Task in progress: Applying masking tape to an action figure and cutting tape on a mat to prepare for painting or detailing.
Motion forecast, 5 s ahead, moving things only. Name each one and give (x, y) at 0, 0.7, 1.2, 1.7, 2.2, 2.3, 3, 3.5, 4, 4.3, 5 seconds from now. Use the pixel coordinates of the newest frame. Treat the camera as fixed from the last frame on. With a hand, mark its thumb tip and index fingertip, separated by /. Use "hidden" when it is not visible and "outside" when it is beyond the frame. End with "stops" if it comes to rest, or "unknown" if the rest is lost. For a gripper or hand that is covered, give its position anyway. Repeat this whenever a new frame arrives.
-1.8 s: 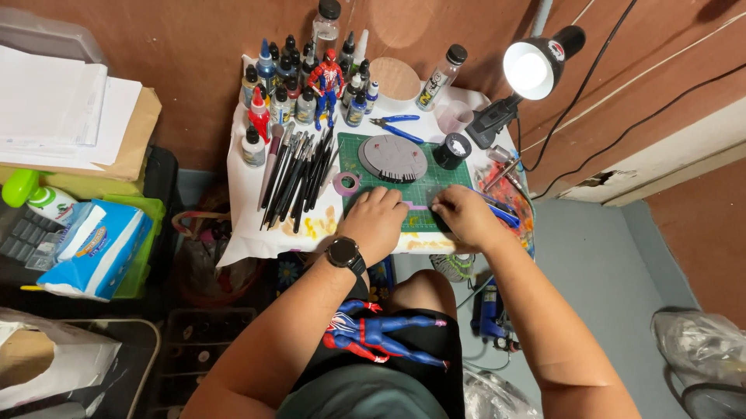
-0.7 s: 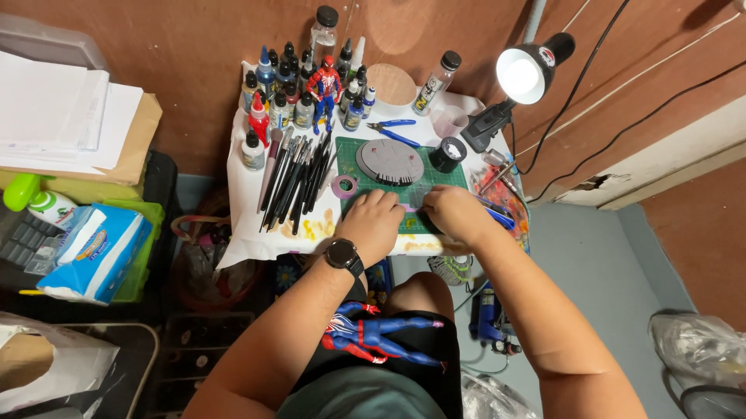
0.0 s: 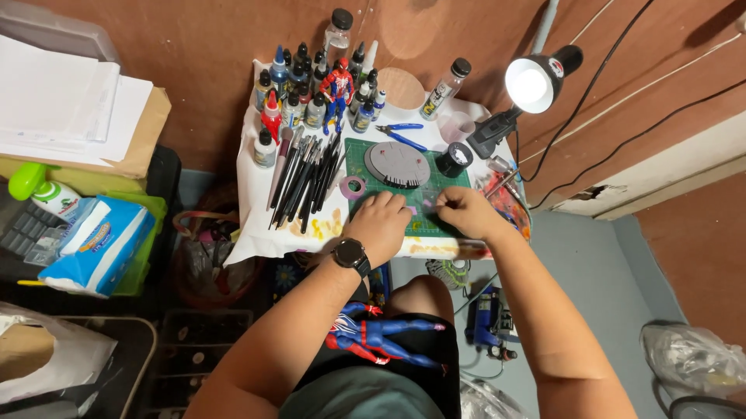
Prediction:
large red and blue Spider-Man figure: (367, 333) (368, 347) (392, 340) (420, 347) (428, 367) (422, 365) (391, 366) (387, 389) (386, 394) stops
short piece of purple masking tape: (441, 205) (474, 297) (510, 334) (543, 298) (554, 288) (553, 288) (527, 298) (486, 300) (479, 299) stops
left hand: (402, 217)/(402, 221) (421, 318)/(416, 310) (436, 325)/(433, 318) (466, 331)/(465, 308) (481, 355)/(464, 337) (471, 331)/(460, 296) (460, 314)/(470, 298) (458, 325)/(465, 299) (458, 323)/(465, 295) stops
right hand: (439, 212)/(436, 210) (469, 303)/(470, 304) (498, 353)/(504, 341) (480, 318)/(523, 292) (497, 322)/(530, 284) (496, 323)/(528, 283) (521, 310)/(516, 311) (485, 311)/(486, 318) (476, 309)/(476, 318) stops

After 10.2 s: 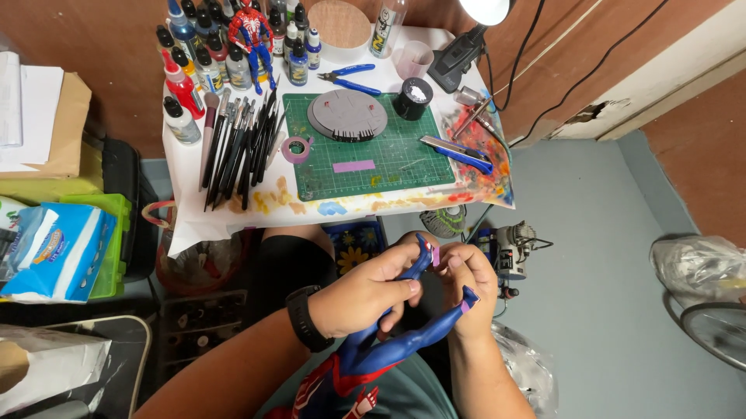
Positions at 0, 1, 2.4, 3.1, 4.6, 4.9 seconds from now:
right hand: (451, 254)/(445, 269) (430, 260)/(430, 268) stops

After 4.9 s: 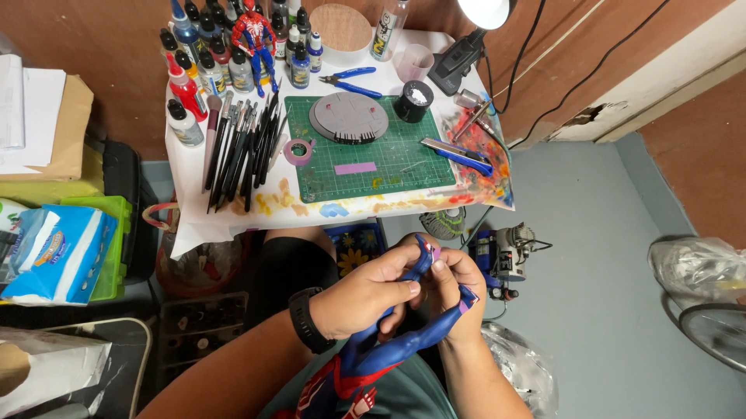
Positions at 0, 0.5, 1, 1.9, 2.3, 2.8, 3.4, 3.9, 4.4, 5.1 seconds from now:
large red and blue Spider-Man figure: (346, 374) (344, 372) (342, 377) (345, 378) (346, 375) (342, 371) (345, 357) (344, 356) (338, 343) (340, 341)
short piece of purple masking tape: (436, 254) (441, 255) (444, 263) (444, 267) (443, 265) (439, 264) (429, 256) stops
left hand: (420, 286)/(440, 258) (422, 291)/(442, 260) (421, 297)/(447, 273) (423, 301)/(447, 280) (422, 301)/(442, 281) (418, 293)/(439, 275) (416, 284)/(429, 265) (416, 278)/(418, 255) (413, 274)/(425, 262) (405, 264)/(421, 285)
right hand: (437, 262)/(432, 268) (460, 260)/(462, 251) (450, 264)/(447, 258) (447, 261)/(447, 271) (454, 251)/(452, 238) (453, 268)/(440, 260) (431, 246)/(434, 252) (427, 248)/(431, 250) (440, 243)/(433, 239) (432, 261)/(430, 249)

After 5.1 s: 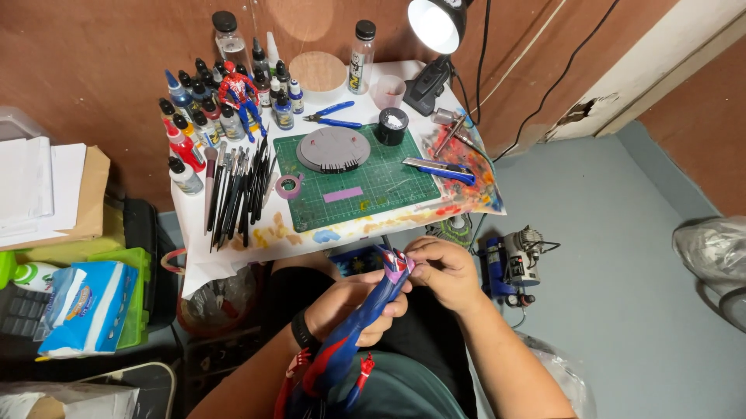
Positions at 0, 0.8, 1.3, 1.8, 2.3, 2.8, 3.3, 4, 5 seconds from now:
large red and blue Spider-Man figure: (333, 355) (321, 342) (348, 331) (351, 332) (357, 336) (359, 335) (359, 335) (359, 327) (359, 327)
short piece of purple masking tape: (409, 265) (402, 261) (426, 299) hidden hidden hidden hidden hidden hidden
left hand: (389, 276)/(405, 294) (387, 285)/(393, 280) (411, 310)/(413, 299) (402, 308)/(399, 296) (378, 313)/(376, 308) (378, 314)/(375, 312) (374, 313)/(370, 312) (327, 284)/(334, 279) (257, 313)/(267, 298)
right hand: (412, 270)/(409, 258) (455, 268)/(450, 263) (458, 259)/(454, 252) (368, 201)/(366, 196) (359, 191)/(356, 193) (367, 184)/(364, 188) (363, 188)/(366, 186) stops

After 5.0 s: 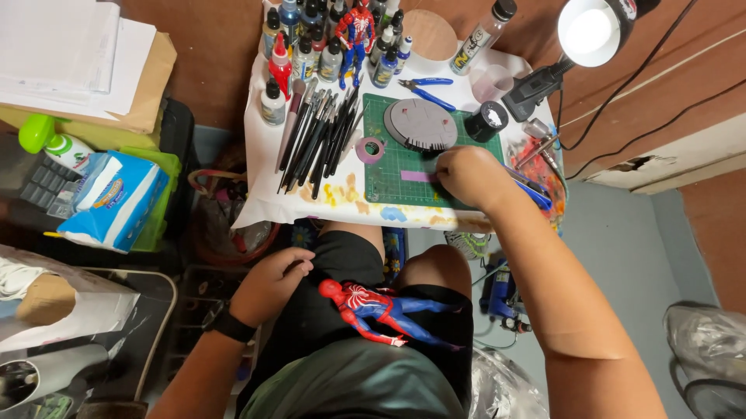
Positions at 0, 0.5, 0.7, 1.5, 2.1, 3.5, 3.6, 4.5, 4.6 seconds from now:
left hand: (302, 266)/(312, 253) (293, 267)/(303, 255) (290, 267)/(300, 255) (434, 172)/(436, 176) (440, 175)/(436, 178) (439, 175)/(435, 174) (436, 170)/(432, 168) stops
right hand: (441, 177)/(442, 175) (431, 180)/(437, 175) (437, 176)/(436, 169) (474, 192)/(473, 186) stops

